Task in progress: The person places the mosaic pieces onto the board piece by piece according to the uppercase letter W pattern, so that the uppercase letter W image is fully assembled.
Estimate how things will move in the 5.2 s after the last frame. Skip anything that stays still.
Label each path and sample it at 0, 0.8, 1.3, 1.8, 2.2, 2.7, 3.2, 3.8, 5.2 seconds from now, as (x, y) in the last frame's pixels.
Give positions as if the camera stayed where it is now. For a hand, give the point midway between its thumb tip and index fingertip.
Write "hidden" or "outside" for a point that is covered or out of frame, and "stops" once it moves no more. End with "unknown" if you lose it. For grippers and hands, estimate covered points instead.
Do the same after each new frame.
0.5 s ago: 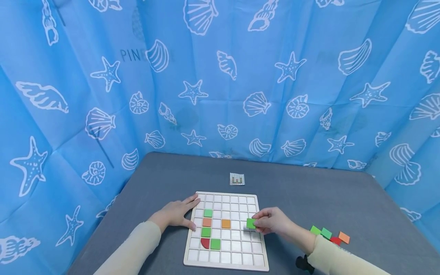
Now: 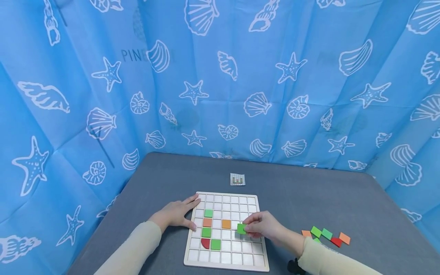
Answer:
green square tile: (241, 229) (230, 234) stops
right hand: (247, 229) (235, 233) (233, 231) (234, 231) (245, 224) (266, 217) (292, 215) (310, 229) (311, 232)

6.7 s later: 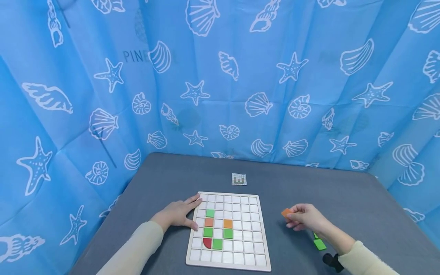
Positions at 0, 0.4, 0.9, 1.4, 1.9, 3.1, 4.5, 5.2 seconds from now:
orange square tile: (287, 213) (274, 216) (262, 222) (252, 231) (241, 239) (228, 244) stops
right hand: (291, 216) (278, 218) (267, 224) (256, 231) (245, 240) (232, 244) (298, 214) (321, 232)

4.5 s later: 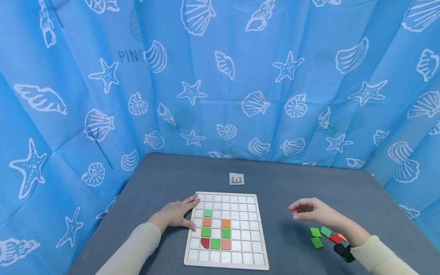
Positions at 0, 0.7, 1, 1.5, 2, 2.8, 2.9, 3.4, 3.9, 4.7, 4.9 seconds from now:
green square tile: (315, 232) (315, 232) (315, 231) (315, 230) (314, 228) (300, 211) (296, 211) (278, 217) (264, 228) (249, 238) (246, 240)
right hand: (295, 213) (318, 230) (317, 232) (317, 231) (316, 230) (301, 212) (299, 211) (281, 217) (268, 228) (252, 237) (250, 238)

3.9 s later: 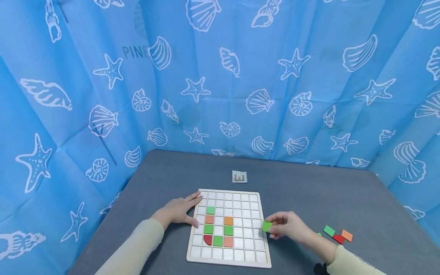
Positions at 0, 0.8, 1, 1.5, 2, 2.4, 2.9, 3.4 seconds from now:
green square tile: (267, 226) (251, 237) (249, 238) (243, 242) (240, 243) stops
right hand: (270, 227) (255, 235) (253, 236) (245, 239) (244, 241) (243, 241) (248, 237) (274, 219)

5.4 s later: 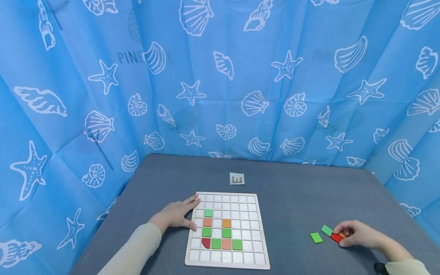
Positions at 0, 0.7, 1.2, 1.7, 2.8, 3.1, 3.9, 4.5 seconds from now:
red quarter-circle tile: (337, 238) (328, 226) (321, 218) (306, 214) (276, 225) (268, 233) (252, 245) (247, 244)

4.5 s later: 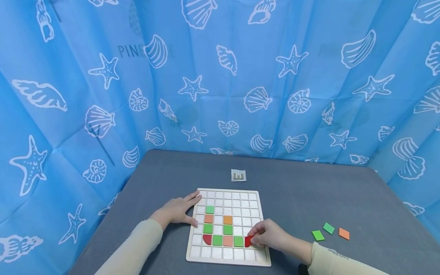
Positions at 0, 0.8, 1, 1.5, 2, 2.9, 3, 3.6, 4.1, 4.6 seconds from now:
green square tile: (318, 235) (318, 235) (318, 235) (318, 235) (318, 235) (318, 235) (318, 235) (319, 234) (319, 234) (307, 219)
right hand: (253, 241) (253, 241) (253, 241) (262, 235) (292, 218) (321, 234) (322, 234) (323, 235) (324, 234) (311, 217)

